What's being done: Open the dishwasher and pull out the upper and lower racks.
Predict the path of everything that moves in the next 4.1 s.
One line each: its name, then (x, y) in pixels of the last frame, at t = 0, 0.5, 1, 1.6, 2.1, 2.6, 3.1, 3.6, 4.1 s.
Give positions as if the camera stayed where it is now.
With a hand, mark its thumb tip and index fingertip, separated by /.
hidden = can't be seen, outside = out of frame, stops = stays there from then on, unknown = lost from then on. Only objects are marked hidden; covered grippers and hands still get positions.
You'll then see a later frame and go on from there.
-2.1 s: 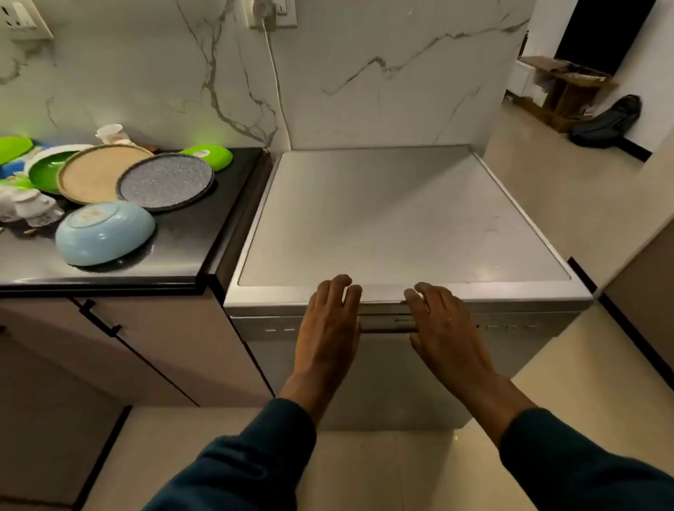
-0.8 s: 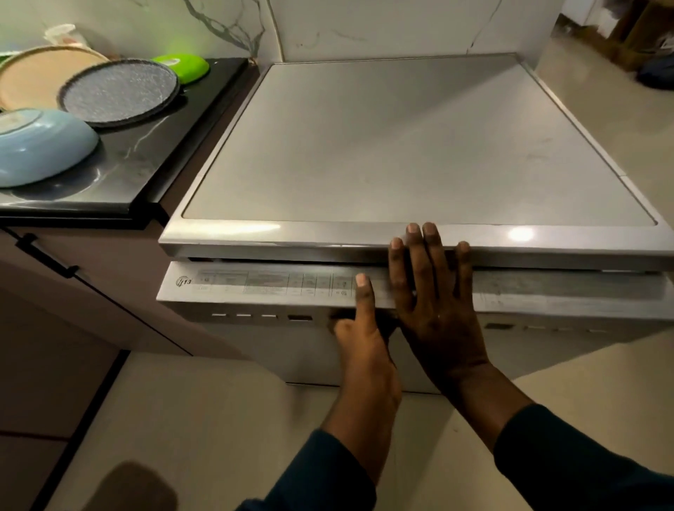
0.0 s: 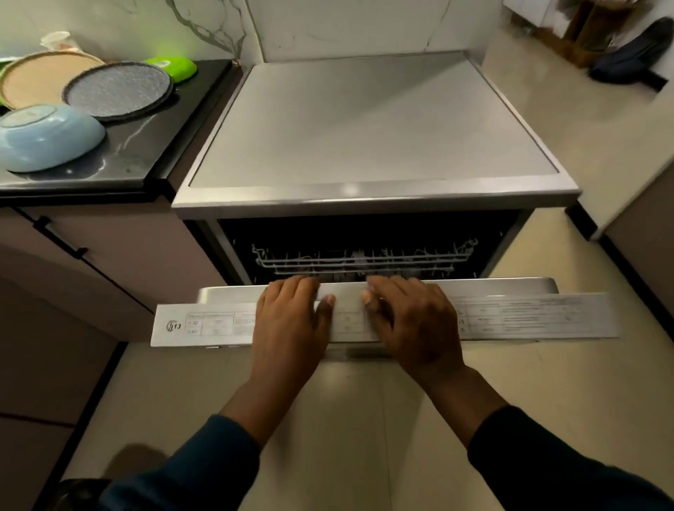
stainless steel dishwasher door: (369, 321) outside outside outside outside stops
left hand: (331, 296)/(320, 285) outside/(318, 505) outside outside outside outside outside outside outside/(4, 109)
right hand: (369, 291)/(373, 281) (361, 500)/outside outside outside outside outside outside outside (43, 141)/(48, 136)

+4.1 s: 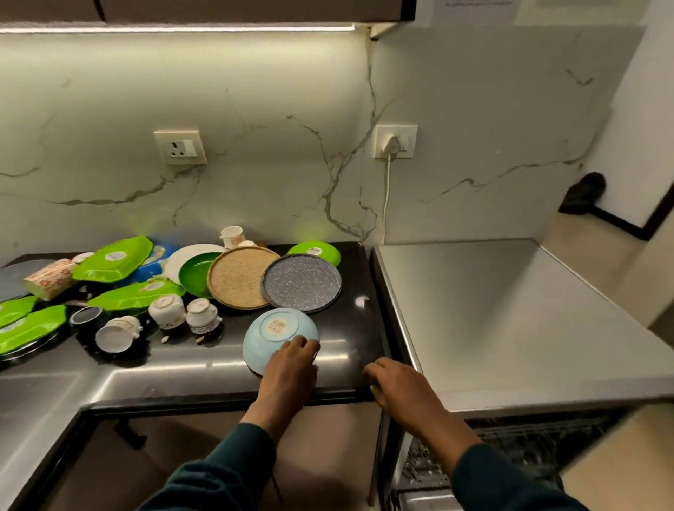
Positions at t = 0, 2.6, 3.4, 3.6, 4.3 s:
upper wire dishwasher rack: (511, 434) (511, 434) hidden hidden (565, 497)

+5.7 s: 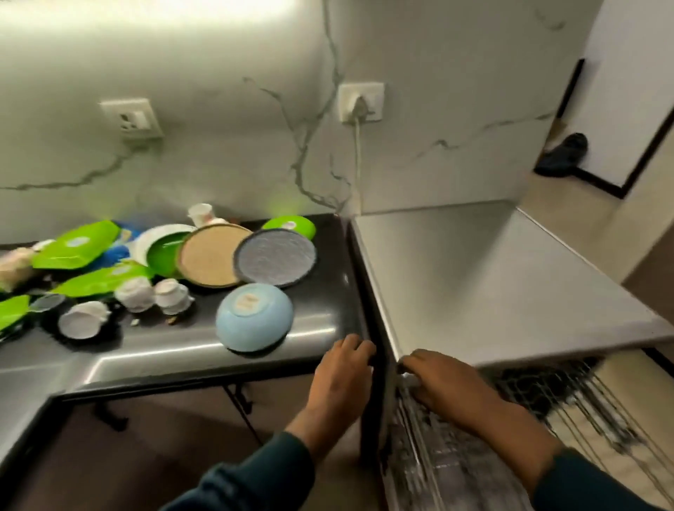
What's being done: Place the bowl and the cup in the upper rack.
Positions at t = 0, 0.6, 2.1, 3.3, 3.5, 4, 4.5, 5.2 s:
light blue bowl: (254, 316) (230, 309) (341, 370) outside outside outside outside outside
left hand: (367, 363)/(374, 353) (190, 317)/(189, 303) (300, 359)/(311, 341) outside outside outside (485, 470)/(508, 454) (192, 305)/(202, 275)
right hand: (407, 384)/(394, 364) (248, 342)/(236, 277) (323, 416)/(364, 333) outside outside outside (543, 502)/(554, 471) (234, 319)/(228, 299)

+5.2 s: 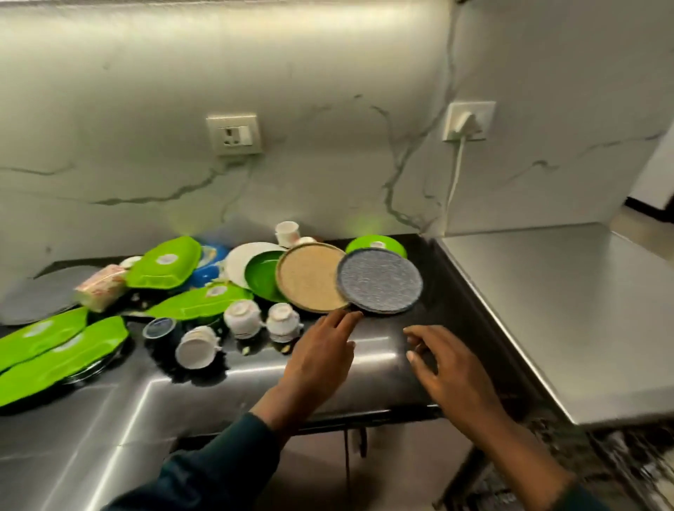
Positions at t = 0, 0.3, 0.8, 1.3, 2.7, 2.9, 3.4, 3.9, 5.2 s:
small white patterned teacup: (282, 321) (282, 321) (276, 321) (299, 310) outside outside outside outside outside
left hand: (354, 340)/(362, 305) (269, 339)/(273, 312) (224, 328)/(223, 308) (246, 334)/(249, 312) outside outside outside outside (175, 346)/(179, 331)
right hand: (410, 358)/(403, 335) (317, 340)/(319, 311) (270, 333)/(269, 298) (291, 323)/(297, 287) outside outside outside outside (206, 338)/(206, 323)

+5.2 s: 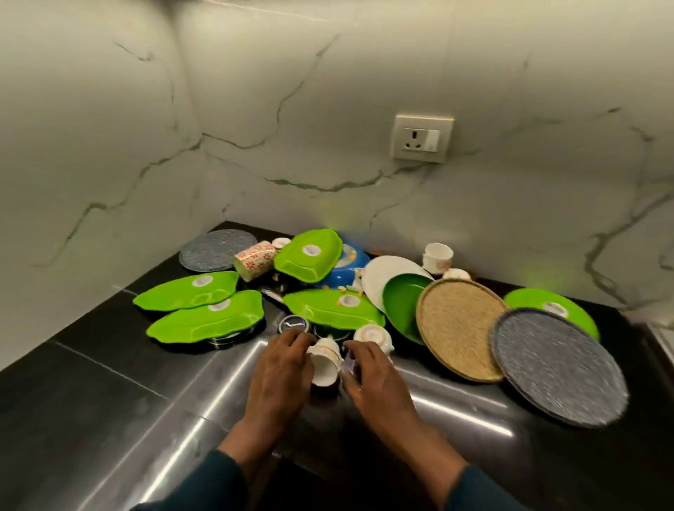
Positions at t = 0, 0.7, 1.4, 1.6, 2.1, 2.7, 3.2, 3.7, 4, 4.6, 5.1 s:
small white teacup with patterned rim: (324, 362) (323, 363) (417, 415) (493, 492) outside outside outside outside outside stops
left hand: (308, 362)/(315, 348) (290, 348)/(296, 335) (346, 412)/(358, 394) (410, 470)/(425, 454) outside outside outside outside outside outside/(524, 509) (340, 379)/(347, 366)
right hand: (341, 370)/(342, 348) (311, 373)/(334, 328) (395, 432)/(425, 386) (461, 504)/(499, 459) outside outside outside outside outside outside (365, 370)/(387, 326)

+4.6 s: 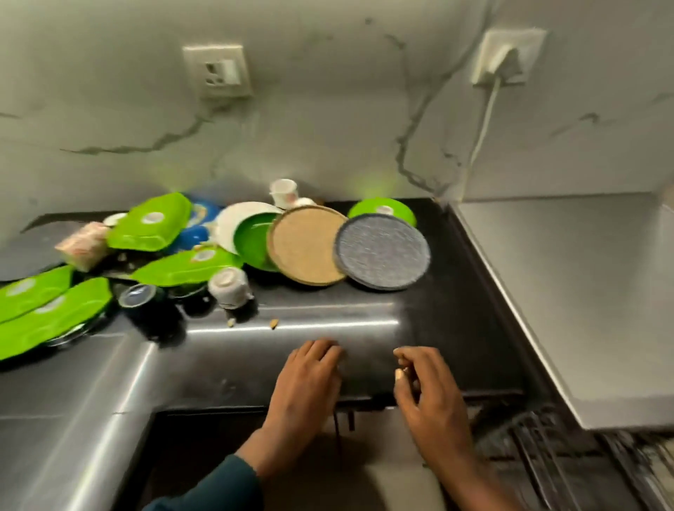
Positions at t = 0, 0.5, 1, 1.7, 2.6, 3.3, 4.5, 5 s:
white ceramic cup: (230, 287) (230, 287) (239, 287) (449, 386) outside outside hidden hidden
left hand: (336, 373)/(346, 356) (191, 323)/(196, 309) (196, 317)/(198, 306) (376, 381)/(387, 365) outside outside (200, 374)/(209, 357) (97, 344)/(101, 342)
right hand: (400, 373)/(394, 355) (217, 307)/(231, 263) (229, 301)/(234, 263) (424, 403)/(457, 351) outside outside/(578, 483) (237, 348)/(233, 314) (117, 318)/(128, 261)

